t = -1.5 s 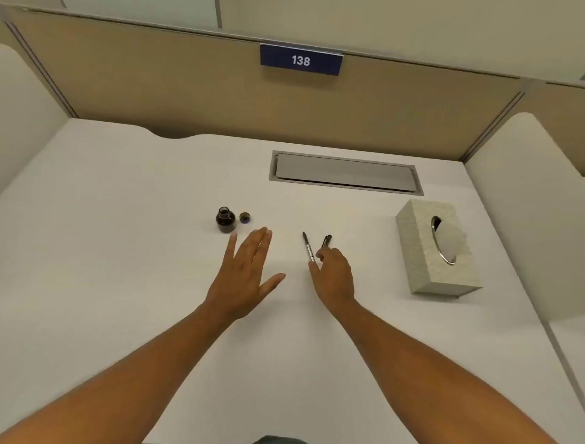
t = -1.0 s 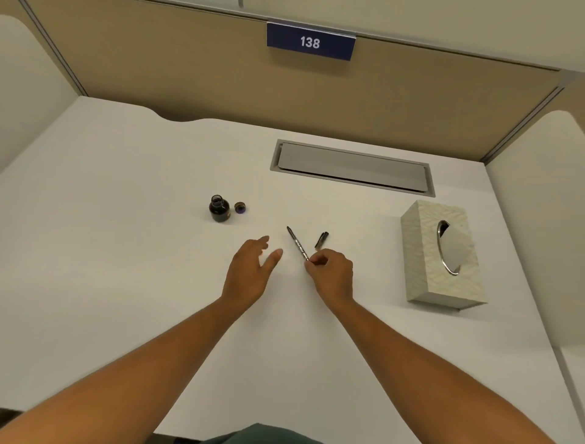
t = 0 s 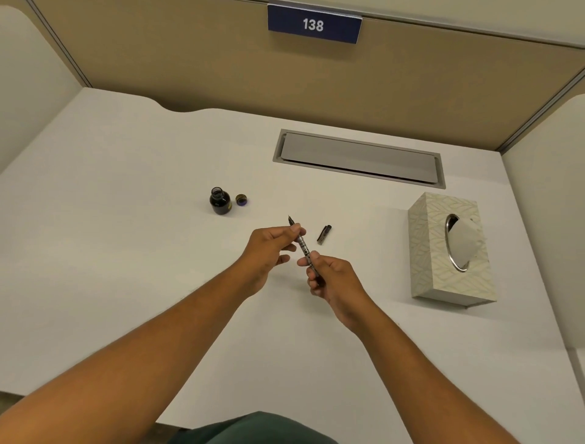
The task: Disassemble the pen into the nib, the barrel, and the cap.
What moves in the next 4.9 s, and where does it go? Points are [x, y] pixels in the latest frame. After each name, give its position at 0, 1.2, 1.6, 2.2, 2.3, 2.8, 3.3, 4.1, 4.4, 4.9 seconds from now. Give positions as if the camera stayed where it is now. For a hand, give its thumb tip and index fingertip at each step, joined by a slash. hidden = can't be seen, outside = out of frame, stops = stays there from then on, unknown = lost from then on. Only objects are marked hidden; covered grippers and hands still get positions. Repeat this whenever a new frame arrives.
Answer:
pen nib section with red-tipped converter: [296, 230] [281, 228] [277, 227] [276, 229] [275, 229] [274, 230] [272, 231] [261, 226] [255, 230] [256, 236]
silver pen barrel: [307, 254] [298, 249] [295, 248] [294, 250] [294, 251] [292, 252] [291, 253] [292, 254] [298, 261] [298, 263]
left hand: [297, 225]/[305, 233] [282, 222]/[289, 227] [276, 220]/[284, 226] [274, 222]/[282, 228] [274, 223]/[282, 228] [272, 223]/[280, 229] [270, 224]/[278, 230] [258, 217]/[266, 223] [245, 218]/[252, 222] [246, 223]/[253, 230]
right hand: [314, 252]/[298, 265] [305, 253]/[297, 260] [301, 254]/[298, 254] [305, 252]/[298, 253] [300, 258]/[298, 255] [296, 254]/[299, 247] [298, 256]/[296, 252] [294, 266]/[301, 255] [302, 270]/[301, 264] [301, 268]/[300, 264]

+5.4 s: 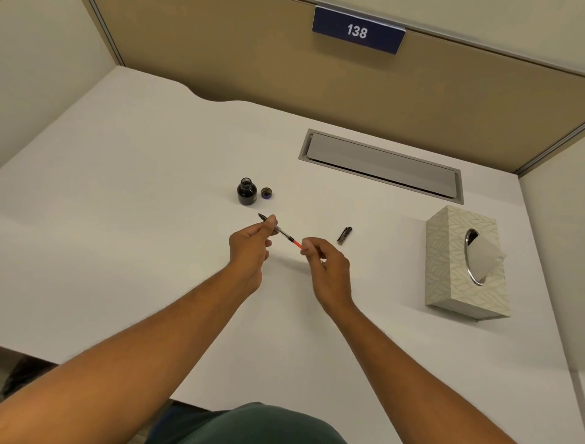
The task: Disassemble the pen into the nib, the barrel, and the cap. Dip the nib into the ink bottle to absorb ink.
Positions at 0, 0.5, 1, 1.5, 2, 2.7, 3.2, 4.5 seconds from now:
pen nib section with red-tipped converter: [280, 231] [258, 210] [231, 181] [246, 157] [249, 166] stops
silver pen barrel: [310, 255] [303, 250] [296, 244] stops
left hand: [273, 217]/[278, 226] [250, 210]/[252, 215] [228, 191]/[233, 181] [248, 165]/[246, 163] [251, 174]/[252, 171] [250, 174]/[249, 173] stops
right hand: [308, 242]/[301, 244] [279, 205]/[276, 200] [242, 156]/[242, 155] [247, 134]/[250, 133] [252, 151]/[248, 149] [243, 155]/[248, 158] [248, 155]/[249, 151] [241, 158]/[253, 146]

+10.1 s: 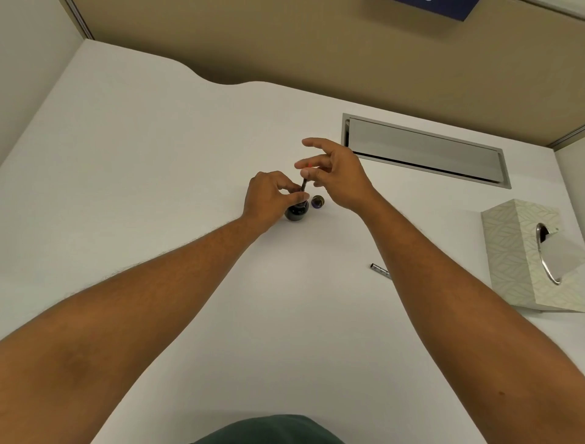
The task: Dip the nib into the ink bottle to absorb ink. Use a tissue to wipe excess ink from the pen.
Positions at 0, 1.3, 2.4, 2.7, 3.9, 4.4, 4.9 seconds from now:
pen nib section with red-tipped converter: [303, 188] [301, 187] [297, 183] [293, 177] [458, 210] [512, 223] [530, 229]
white tissue: [562, 254] [562, 254] [562, 254] [562, 254] [562, 254] [566, 247] [575, 254]
left hand: [306, 194]/[300, 191] [303, 193]/[298, 190] [304, 191]/[299, 185] [302, 178]/[293, 178] [468, 205]/[460, 210] [524, 220]/[510, 222] [540, 226]/[530, 229]
right hand: [303, 172]/[304, 147] [299, 171]/[307, 156] [308, 176]/[316, 164] [310, 184]/[316, 174] [526, 248]/[517, 240] [556, 255]/[580, 246] outside

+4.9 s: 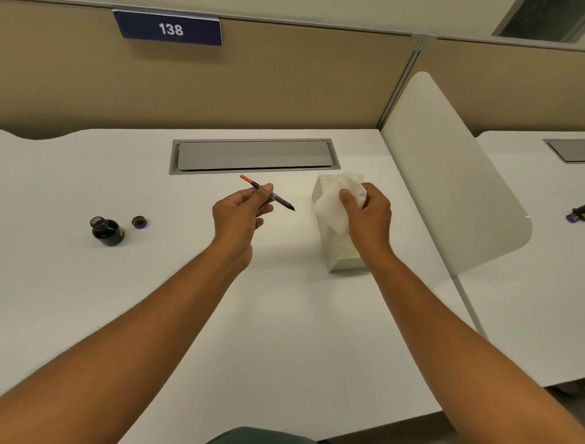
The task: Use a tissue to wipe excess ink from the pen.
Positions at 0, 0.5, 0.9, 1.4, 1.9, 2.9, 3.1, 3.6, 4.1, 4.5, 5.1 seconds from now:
pen nib section with red-tipped converter: [268, 192] [249, 198] [239, 200] [241, 200] [241, 194] [229, 189] [217, 183] [231, 196] [232, 196] [230, 195] [226, 194]
white tissue: [337, 205] [274, 227] [265, 234] [265, 234] [265, 241] [261, 234] [268, 232] [255, 228] [256, 218] [253, 216] [251, 221]
left hand: [271, 187]/[270, 192] [250, 195]/[251, 196] [240, 195]/[241, 197] [243, 197]/[241, 195] [246, 197]/[243, 193] [230, 187]/[228, 186] [217, 180]/[217, 182] [233, 196]/[232, 195] [236, 198]/[238, 197] [246, 201]/[244, 198] [243, 200]/[239, 197]
right hand: [345, 191]/[348, 203] [284, 214]/[270, 205] [276, 219]/[265, 216] [273, 209]/[253, 205] [260, 211]/[259, 214] [260, 208]/[259, 209] [272, 212]/[271, 206] [275, 226]/[259, 197] [261, 216]/[261, 202] [255, 212]/[259, 203] [251, 214]/[255, 205]

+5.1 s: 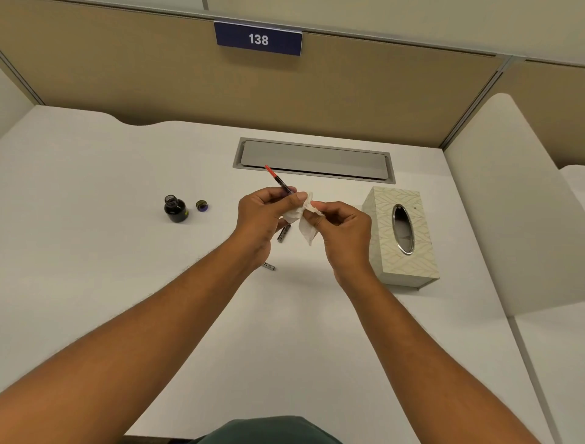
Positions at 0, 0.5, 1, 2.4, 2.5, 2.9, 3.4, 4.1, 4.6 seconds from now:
pen nib section with red-tipped converter: [287, 189] [280, 185] [282, 190] [258, 185] [250, 183] [205, 176] [160, 167] [120, 158] [141, 182]
white tissue: [305, 218] [304, 219] [304, 220] [280, 221] [271, 221] [220, 220] [172, 206] [151, 225] [150, 209]
left hand: [301, 198]/[298, 195] [290, 191]/[291, 187] [291, 195]/[292, 192] [272, 190]/[271, 190] [261, 190]/[263, 188] [210, 181]/[215, 179] [168, 173]/[174, 173] [124, 162]/[135, 163] [141, 188]/[151, 189]
right hand: [307, 211]/[312, 203] [307, 220]/[305, 213] [320, 211]/[304, 204] [278, 214]/[279, 205] [269, 213]/[268, 204] [220, 207]/[211, 198] [176, 189]/[167, 190] [148, 211]/[161, 211] [156, 199]/[172, 192]

